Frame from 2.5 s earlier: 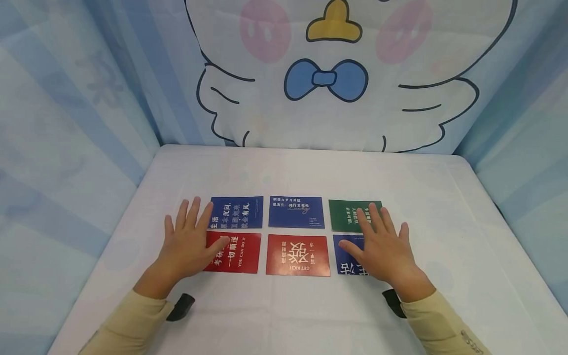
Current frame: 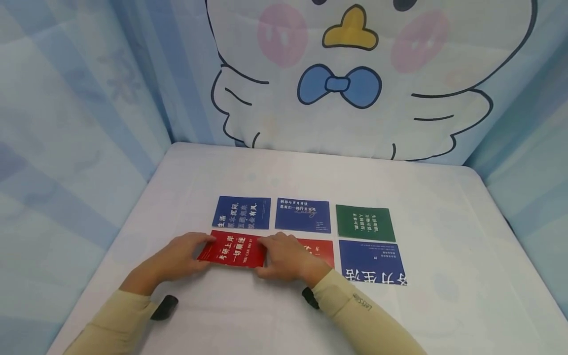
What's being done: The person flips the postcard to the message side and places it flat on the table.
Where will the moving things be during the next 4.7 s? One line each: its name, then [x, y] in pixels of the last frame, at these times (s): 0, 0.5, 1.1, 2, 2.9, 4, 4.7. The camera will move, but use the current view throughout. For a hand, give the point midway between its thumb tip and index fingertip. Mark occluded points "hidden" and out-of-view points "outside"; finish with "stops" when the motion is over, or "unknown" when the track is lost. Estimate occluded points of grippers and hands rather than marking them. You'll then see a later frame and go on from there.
red postcard with columns of white text: [234, 249] [233, 244] [229, 236] [233, 234] [234, 250] [235, 254] [236, 255]
left hand: [216, 254] [211, 242] [206, 225] [208, 229] [212, 246] [213, 251] [215, 252]
right hand: [259, 256] [261, 245] [260, 235] [264, 228] [264, 244] [264, 250] [263, 251]

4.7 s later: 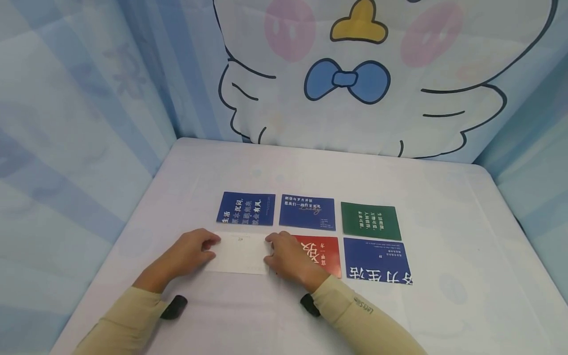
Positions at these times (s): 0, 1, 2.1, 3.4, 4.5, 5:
left hand: [219, 248] [258, 249] [291, 258] [289, 262] [287, 257] [282, 249]
right hand: [267, 248] [290, 245] [333, 256] [332, 260] [333, 258] [336, 254]

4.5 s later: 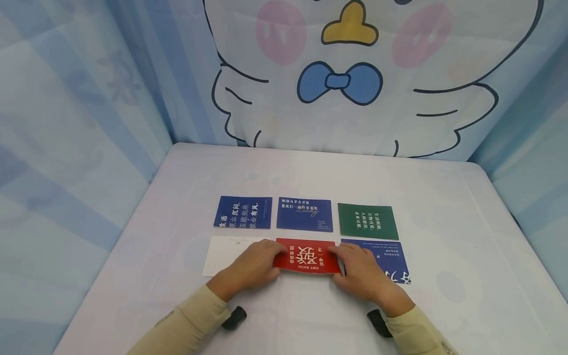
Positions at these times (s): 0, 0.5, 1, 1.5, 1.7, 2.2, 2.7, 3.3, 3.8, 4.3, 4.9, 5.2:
red GET RICH postcard: [306, 256] [306, 255] [307, 255] [307, 251] [306, 249] [307, 244] [306, 243] [306, 246] [305, 252] [306, 256] stops
left hand: [285, 260] [280, 252] [281, 245] [280, 241] [277, 240] [276, 237] [278, 236] [279, 240] [279, 246] [279, 250] stops
right hand: [331, 259] [334, 255] [335, 252] [337, 245] [339, 244] [338, 244] [338, 242] [337, 243] [335, 250] [335, 255] stops

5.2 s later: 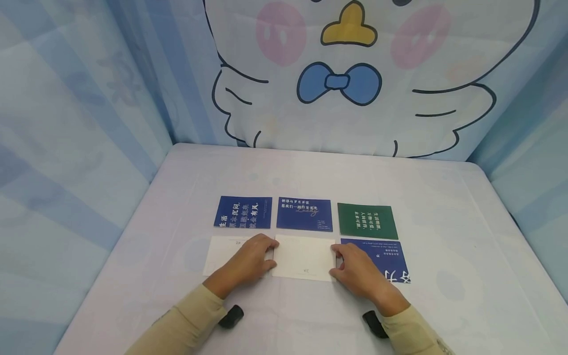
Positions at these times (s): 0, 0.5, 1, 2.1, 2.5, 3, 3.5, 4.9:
red GET RICH postcard: [304, 257] [305, 258] [305, 258] [292, 254] stops
blue postcard with large white characters: [384, 258] [384, 258] [384, 258] [384, 258] [384, 258] [384, 258] [384, 258] [367, 253]
left hand: [279, 252] [279, 253] [279, 254] [279, 254] [287, 252] [329, 254] [351, 261] [351, 264]
right hand: [334, 257] [334, 257] [334, 258] [331, 258] [334, 258] [363, 258] [386, 263] [393, 264]

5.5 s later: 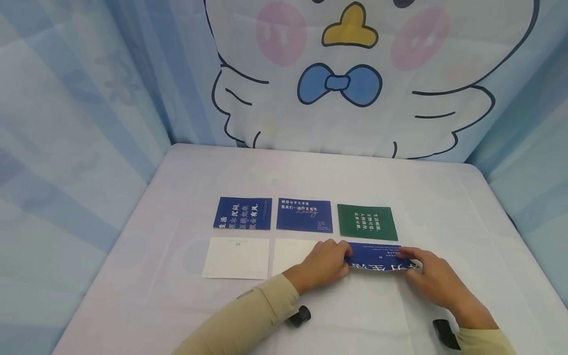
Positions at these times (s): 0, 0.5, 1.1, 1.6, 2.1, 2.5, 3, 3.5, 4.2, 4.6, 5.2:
left hand: [348, 259] [351, 256] [349, 245] [345, 243] [346, 244] [348, 250] [348, 255] [346, 257] stops
right hand: [404, 258] [408, 251] [411, 243] [414, 245] [408, 247] [405, 252] [404, 259] [402, 261] stops

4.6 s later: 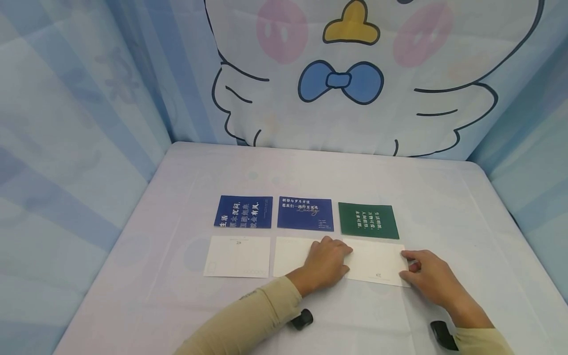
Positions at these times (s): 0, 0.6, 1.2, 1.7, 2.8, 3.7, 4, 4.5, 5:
left hand: [350, 258] [350, 259] [350, 259] [350, 260] [352, 242] [348, 224] stops
right hand: [403, 262] [402, 262] [402, 261] [402, 262] [402, 252] [391, 229] [389, 231] stops

